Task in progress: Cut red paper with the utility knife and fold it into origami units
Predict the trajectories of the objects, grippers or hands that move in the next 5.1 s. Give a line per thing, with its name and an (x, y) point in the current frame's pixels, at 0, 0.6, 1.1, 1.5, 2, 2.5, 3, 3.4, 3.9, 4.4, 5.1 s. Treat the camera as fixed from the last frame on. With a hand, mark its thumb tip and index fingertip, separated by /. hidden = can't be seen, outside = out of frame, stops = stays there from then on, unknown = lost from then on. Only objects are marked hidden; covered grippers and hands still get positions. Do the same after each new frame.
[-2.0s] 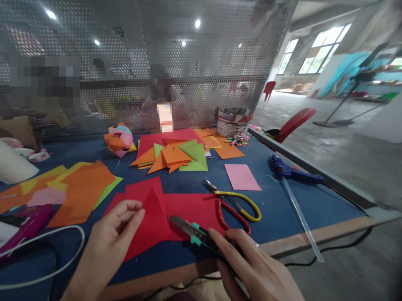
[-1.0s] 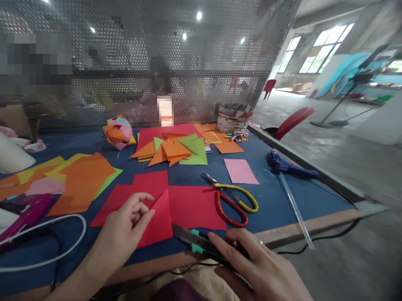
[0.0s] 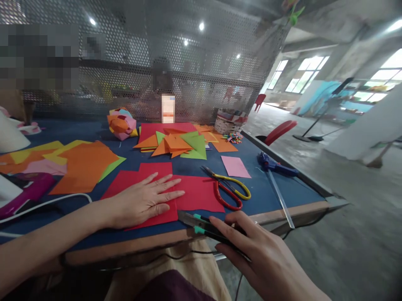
green and black utility knife: (206, 227) (205, 230) (206, 229) (206, 229) (206, 229) (205, 229) (202, 217) (202, 218) (202, 219) (200, 224) (195, 230)
red paper sheet: (157, 196) (154, 200) (152, 204) (152, 205) (151, 201) (150, 197) (147, 194) (145, 183) stops
left hand: (170, 208)/(184, 195) (165, 215)/(172, 195) (166, 214)/(174, 188) (169, 213)/(167, 188) (169, 184)/(170, 173) (168, 166)/(168, 157) (162, 165)/(161, 155) (172, 209)/(185, 194) (168, 208)/(184, 196) stops
right hand: (224, 238)/(209, 220) (222, 241)/(207, 222) (221, 241)/(207, 222) (220, 242)/(207, 222) (220, 243)/(207, 221) (219, 243)/(206, 222) (216, 229)/(203, 212) (214, 230)/(203, 212) (215, 231)/(203, 214) (215, 236)/(202, 218) (208, 242)/(197, 223)

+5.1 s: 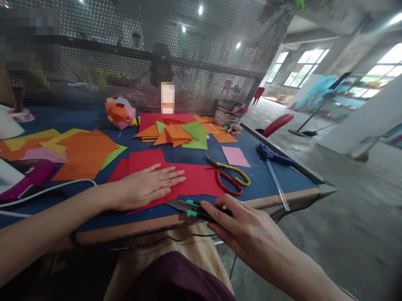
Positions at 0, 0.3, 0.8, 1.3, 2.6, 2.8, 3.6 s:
green and black utility knife: (199, 211) (196, 211) (189, 211) (184, 211) (167, 215) (165, 216) (174, 215)
right hand: (211, 221)/(201, 205) (210, 222)/(199, 205) (203, 222)/(194, 205) (198, 221)/(189, 205) (182, 226)/(171, 210) (181, 226)/(169, 211) (199, 217)/(182, 200)

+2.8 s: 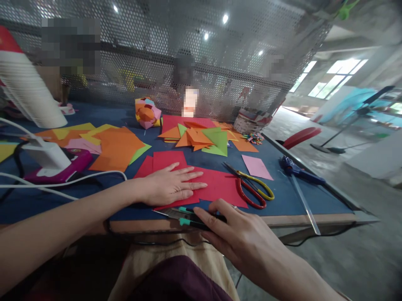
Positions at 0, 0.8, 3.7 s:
green and black utility knife: (192, 218) (206, 219) (273, 169)
red paper sheet: (171, 173) (171, 172) (180, 178)
left hand: (194, 195)/(206, 185) (193, 193)/(205, 182) (167, 154)/(162, 152)
right hand: (204, 231)/(194, 213) (229, 225)/(211, 205) (195, 209)/(197, 180)

